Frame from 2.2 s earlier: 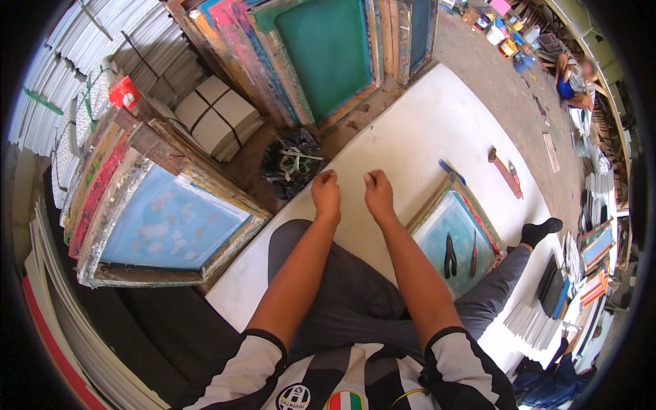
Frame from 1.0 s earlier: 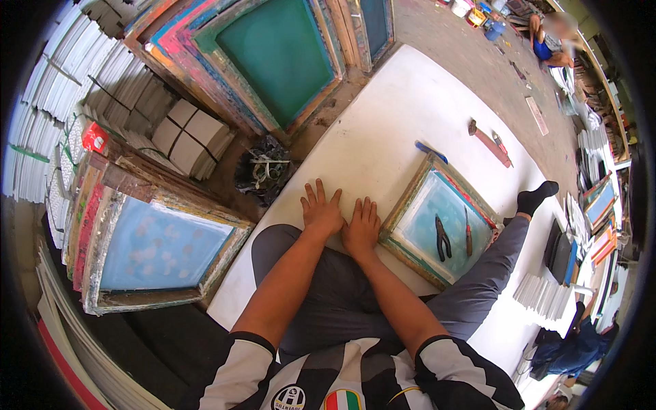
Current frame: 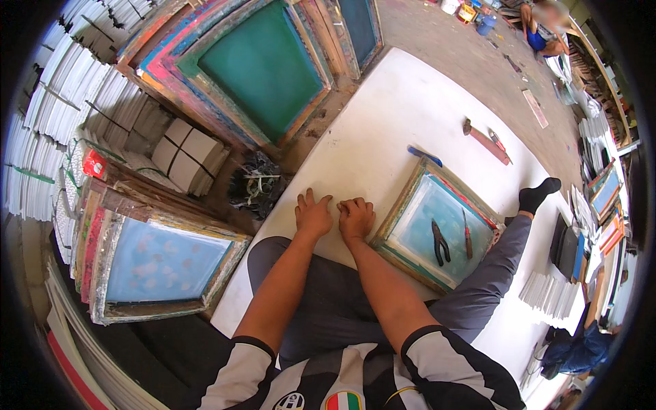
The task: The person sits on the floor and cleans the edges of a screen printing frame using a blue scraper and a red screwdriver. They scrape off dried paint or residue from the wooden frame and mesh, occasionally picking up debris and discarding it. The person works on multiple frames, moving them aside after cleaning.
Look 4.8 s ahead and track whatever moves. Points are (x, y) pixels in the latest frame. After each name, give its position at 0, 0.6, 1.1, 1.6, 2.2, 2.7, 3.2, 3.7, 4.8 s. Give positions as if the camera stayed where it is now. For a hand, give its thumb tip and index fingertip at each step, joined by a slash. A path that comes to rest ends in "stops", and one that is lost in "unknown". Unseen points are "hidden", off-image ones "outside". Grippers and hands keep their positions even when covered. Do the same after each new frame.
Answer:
wooden screen printing frame with light blue mesh: (439, 228) (439, 228) (439, 228) (450, 238) (429, 215) (427, 201) (426, 202) (439, 204) (434, 203)
red-handled screwdriver: (467, 237) (467, 237) (467, 237) (464, 230) (485, 231) (485, 218) (481, 224) (441, 240) (438, 243)
left hand: (327, 211)/(329, 197) (293, 187)/(290, 186) (331, 203)/(323, 198) (386, 217)/(375, 200) (354, 193)/(342, 182) (346, 189)/(337, 186) (356, 197)/(343, 197) (376, 239)/(384, 213) (367, 201)/(365, 197)
right hand: (341, 207)/(344, 202) (279, 173)/(283, 171) (371, 188)/(377, 178) (452, 234)/(461, 229) (471, 232)/(473, 237) (467, 220)/(470, 222) (471, 223)/(476, 228) (435, 242)/(438, 239) (434, 247)/(438, 242)

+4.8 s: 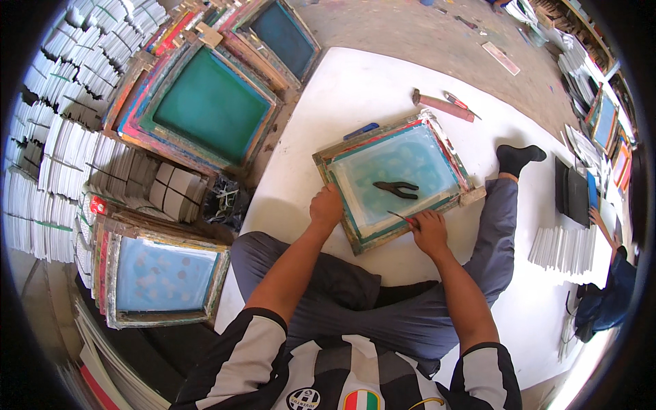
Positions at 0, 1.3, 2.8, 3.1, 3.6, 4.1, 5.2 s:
red-handled screwdriver: (408, 220) (410, 219) (416, 215) (413, 216) (407, 248) (413, 250) (413, 250)
blue scraper knife: (361, 131) (361, 131) (361, 131) (361, 131) (361, 131) (361, 131) (378, 215)
left hand: (334, 196)/(331, 192) (332, 202)/(328, 203) (357, 231)/(350, 238) (351, 225)/(349, 238) (349, 221)/(347, 231) stops
right hand: (412, 227)/(415, 220) (410, 225)/(414, 218) (414, 220)/(418, 216) (412, 219)/(417, 216) (408, 247)/(413, 239) (366, 152)/(367, 144) (380, 225)/(378, 214)

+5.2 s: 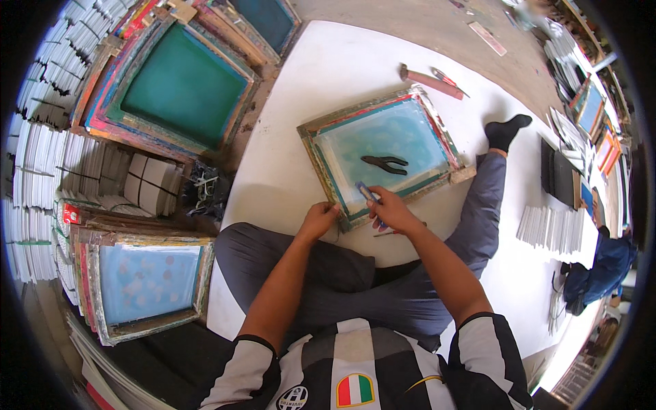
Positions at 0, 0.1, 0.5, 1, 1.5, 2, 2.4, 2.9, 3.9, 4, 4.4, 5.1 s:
wooden screen printing frame with light blue mesh: (380, 156) (381, 155) (382, 156) (384, 155) (384, 155) (383, 154) (383, 154) (383, 154) (377, 155) (369, 151) (364, 140) (365, 146)
blue scraper knife: (368, 195) (372, 206) (361, 223) (355, 217) (355, 214) (351, 206) (331, 202) (354, 186) (470, 141) (470, 142) (454, 153) (454, 157)
left hand: (340, 204)/(337, 213) (339, 203)/(336, 212) (337, 201)/(333, 211) (338, 201)/(333, 209) (340, 202)/(332, 209) (313, 182)/(314, 189) (205, 162)/(202, 163) (213, 175)/(200, 175) (343, 239)/(339, 204) (348, 238)/(339, 204) (370, 221)/(351, 191) (330, 199)/(314, 175)
right hand: (370, 205)/(368, 192) (373, 219)/(370, 205) (368, 230)/(367, 217) (377, 218)/(368, 209) (375, 216)/(362, 205) (366, 212)/(358, 198) (348, 207)/(339, 193) (359, 191)/(366, 188) (468, 145)/(468, 148) (468, 147)/(467, 149) (441, 166)/(448, 160) (398, 232)/(405, 211)

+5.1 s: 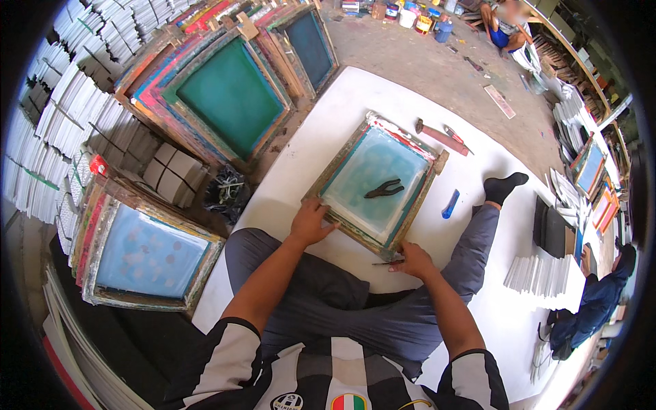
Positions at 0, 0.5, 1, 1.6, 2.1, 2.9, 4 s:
wooden screen printing frame with light blue mesh: (375, 184) (378, 188) (377, 186) (376, 194) (375, 194) (382, 198) (376, 189)
red-handled screwdriver: (395, 262) (404, 257) (358, 231) (337, 234) (347, 239) (350, 235) (348, 177)
left hand: (337, 226)/(326, 203) (319, 204)/(306, 198) (322, 217)/(314, 216) (326, 215)/(320, 217) (326, 217)/(319, 210) (327, 217)/(322, 207) (329, 213)/(314, 211)
right hand: (392, 266)/(401, 249) (405, 261)/(403, 254) (359, 245)/(367, 228) (349, 242)/(357, 232) (355, 242)/(365, 234) (353, 246)/(368, 241) (358, 199)/(358, 187)

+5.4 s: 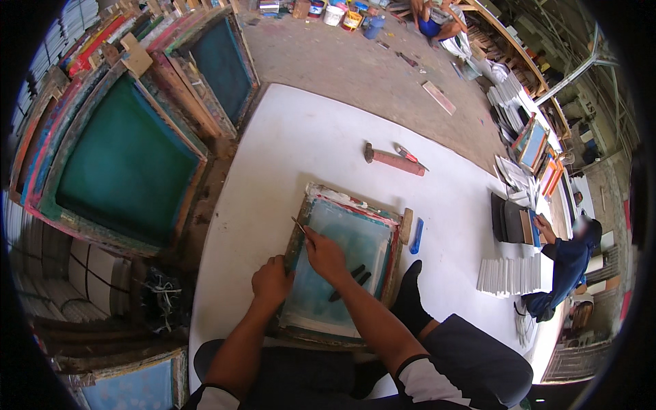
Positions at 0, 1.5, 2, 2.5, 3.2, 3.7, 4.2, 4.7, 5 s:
wooden screen printing frame with light blue mesh: (340, 269) (334, 278) (336, 275) (329, 277) (334, 276) (329, 270) (330, 269) (324, 274) (324, 274)
red-handled screwdriver: (303, 231) (298, 239) (298, 240) (318, 218) (311, 215) (322, 222) (320, 224) (314, 220) (313, 218)
left hand: (293, 277)/(280, 265) (301, 269)/(284, 249) (302, 264)/(287, 242) (302, 264)/(296, 241) (298, 268)/(289, 242) (299, 266)/(291, 240) (307, 267)/(294, 241) (304, 267)/(290, 242) (300, 267)/(284, 243)
right hand: (308, 242)/(307, 229) (304, 248)/(300, 235) (306, 251)/(302, 237) (324, 233)/(321, 216) (322, 231)/(314, 214) (323, 229)/(328, 224) (321, 231)/(321, 220) stops

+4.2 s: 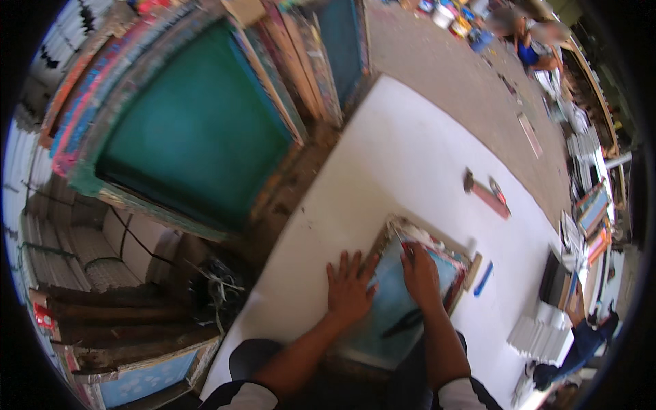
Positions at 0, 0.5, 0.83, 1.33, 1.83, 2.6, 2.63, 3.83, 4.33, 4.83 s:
red-handled screwdriver: (406, 247) (401, 241) (400, 238) (402, 235) (402, 234) (404, 238) (405, 240) (396, 235) (396, 240) (392, 235)
left hand: (377, 285)/(373, 256) (375, 285)/(369, 255) (370, 283)/(361, 255) stops
right hand: (405, 255)/(407, 243) (406, 255)/(406, 240) (406, 254)/(405, 239) (409, 252)/(406, 238) (410, 248)/(405, 234) (408, 244)/(403, 239) (409, 244)/(402, 242) (407, 254)/(399, 234) (401, 254)/(396, 236) (397, 243)/(392, 236)

